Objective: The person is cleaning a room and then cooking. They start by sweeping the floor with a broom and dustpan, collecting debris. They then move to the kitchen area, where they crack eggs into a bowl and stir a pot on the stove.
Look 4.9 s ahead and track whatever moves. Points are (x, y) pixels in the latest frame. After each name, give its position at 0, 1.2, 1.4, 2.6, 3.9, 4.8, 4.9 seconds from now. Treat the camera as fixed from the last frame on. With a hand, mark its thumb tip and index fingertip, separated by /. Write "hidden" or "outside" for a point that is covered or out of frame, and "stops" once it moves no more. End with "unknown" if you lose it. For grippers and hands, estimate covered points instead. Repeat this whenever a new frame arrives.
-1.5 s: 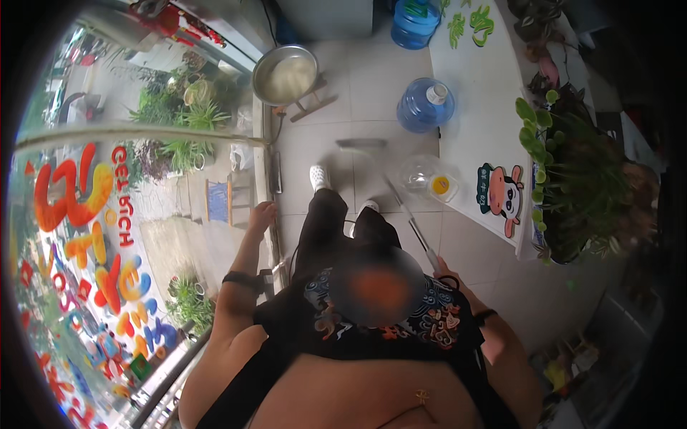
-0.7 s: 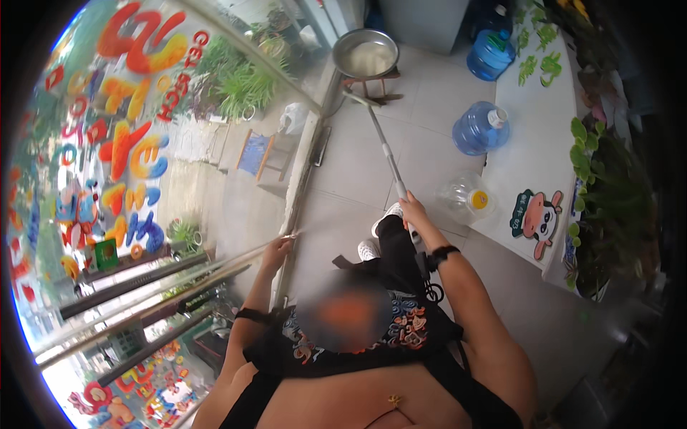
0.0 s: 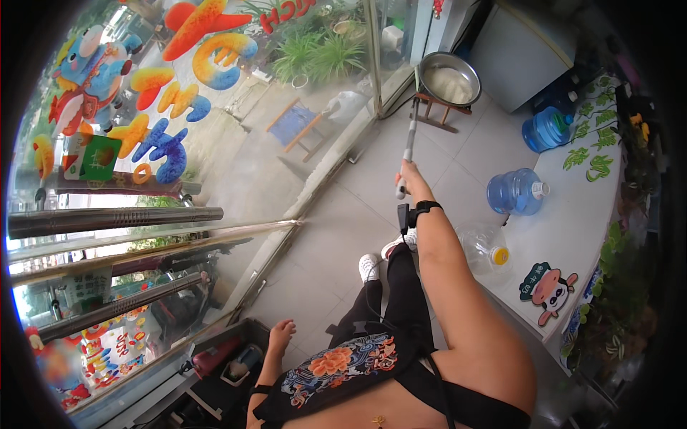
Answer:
long-handled broom with green head: (411, 131) (401, 168) (428, 185) (475, 212) (423, 251) (459, 226) (471, 228)
left hand: (291, 323)/(293, 321) (315, 314)/(318, 312) (313, 293)/(315, 290) (287, 278)/(290, 276) (289, 257)/(290, 256) (337, 181)/(337, 181) (351, 175)/(351, 176)
right hand: (404, 160)/(401, 165) (407, 216)/(407, 227) (445, 247)/(448, 252) (475, 271)/(483, 254) (423, 316)/(431, 297) (425, 315)/(438, 300) (446, 292)/(443, 283)

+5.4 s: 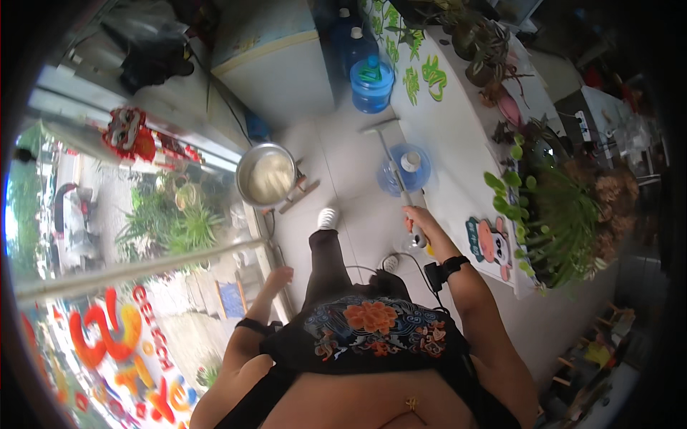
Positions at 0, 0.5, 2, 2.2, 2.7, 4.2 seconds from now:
long-handled broom with green head: (395, 172) (395, 202) (391, 238) (384, 222) (399, 232) (394, 307)
blue water jug with white cap: (405, 169) (405, 169) (390, 132) (377, 112) stops
clear plastic jug with yellow cap: (421, 242) (421, 242) (421, 242) (421, 242) (421, 242) (446, 223)
left hand: (290, 271)/(295, 269) (271, 225)/(274, 227) (285, 209)/(286, 211) (284, 202)/(285, 205) (281, 198)/(281, 201) (328, 179)/(328, 182)
right hand: (405, 209)/(406, 217) (396, 252)/(399, 248) (376, 302)/(394, 285) (375, 269)/(391, 255) (393, 281)/(393, 279) (352, 369)/(364, 369)

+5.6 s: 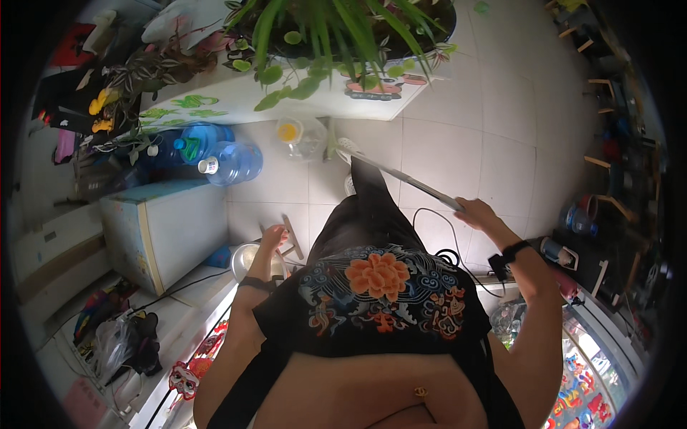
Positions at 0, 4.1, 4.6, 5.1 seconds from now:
long-handled broom with green head: (396, 174) outside outside outside
right hand: (457, 215)/(461, 208) (497, 16)/(505, 23) outside outside

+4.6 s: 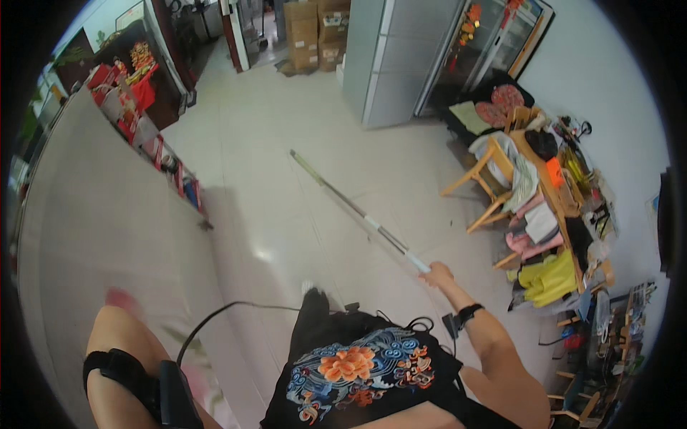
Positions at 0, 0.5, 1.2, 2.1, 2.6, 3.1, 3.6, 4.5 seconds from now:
long-handled broom with green head: (365, 218) (334, 195) (310, 139) (286, 86) (271, 63) (262, 69) (268, 66) (285, 54)
striped mesh door curtain: (253, 21) (253, 21) (253, 21) (253, 21) (253, 21) (188, 31) (176, 35) (231, 2)
right hand: (418, 281)/(428, 277) (388, 261)/(399, 257) (348, 171)/(357, 175) (313, 99)/(319, 101) (285, 65)/(286, 66) (276, 68)/(277, 73) (281, 64)/(282, 68) (305, 40)/(308, 45)

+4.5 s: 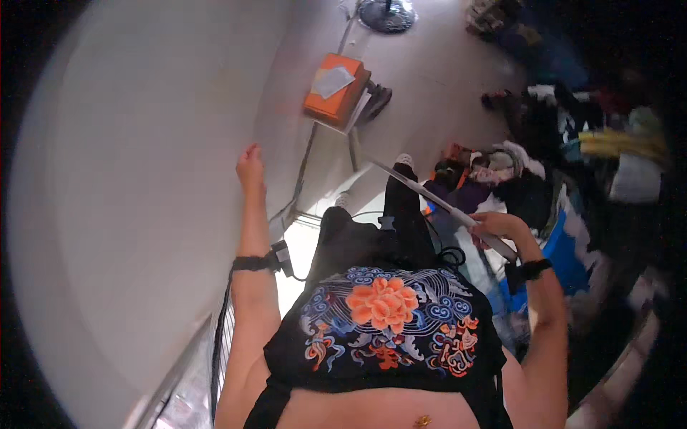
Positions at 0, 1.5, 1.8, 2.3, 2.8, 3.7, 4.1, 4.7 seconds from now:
long-handled broom with green head: (429, 197) (453, 134) (466, 108) (468, 57) (421, 53) (435, 70) (464, 77) (471, 60)
left hand: (258, 150)/(257, 145) (297, 192)/(294, 189) (288, 207)/(287, 203) (347, 201)/(344, 201) (352, 154)/(350, 154) (355, 141)/(352, 144) (410, 134)/(406, 137) (404, 132)/(399, 135)
right hand: (470, 230)/(468, 228) (514, 125)/(510, 119) (527, 91)/(522, 84) (512, 32)/(507, 27) (463, 36)/(458, 30) (493, 81)/(496, 87) (532, 81)/(530, 80) (524, 56)/(523, 55)

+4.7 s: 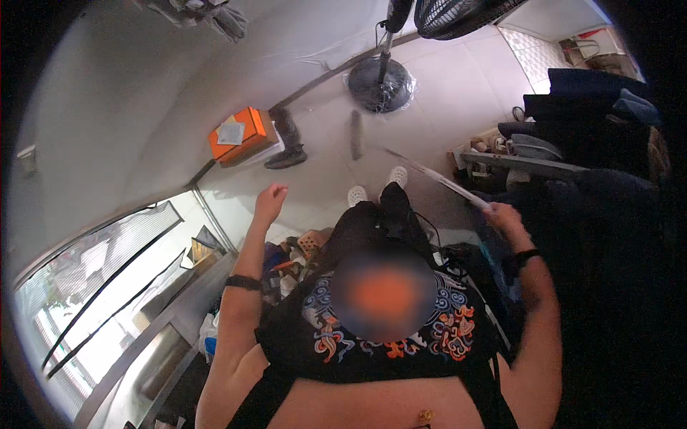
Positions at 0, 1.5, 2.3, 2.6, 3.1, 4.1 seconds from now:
long-handled broom with green head: (429, 173) (471, 176) (432, 194) (427, 172) (434, 46) (400, 33)
left hand: (286, 190)/(285, 188) (313, 170)/(312, 167) (276, 88)/(273, 75) (279, 89)/(275, 82) (251, 141)/(248, 138) (307, 218)/(307, 217)
right hand: (487, 212)/(491, 209) (516, 216)/(521, 215) (458, 271)/(456, 270) (452, 201)/(447, 208) (442, 28)/(441, 28) (406, 32)/(411, 37)

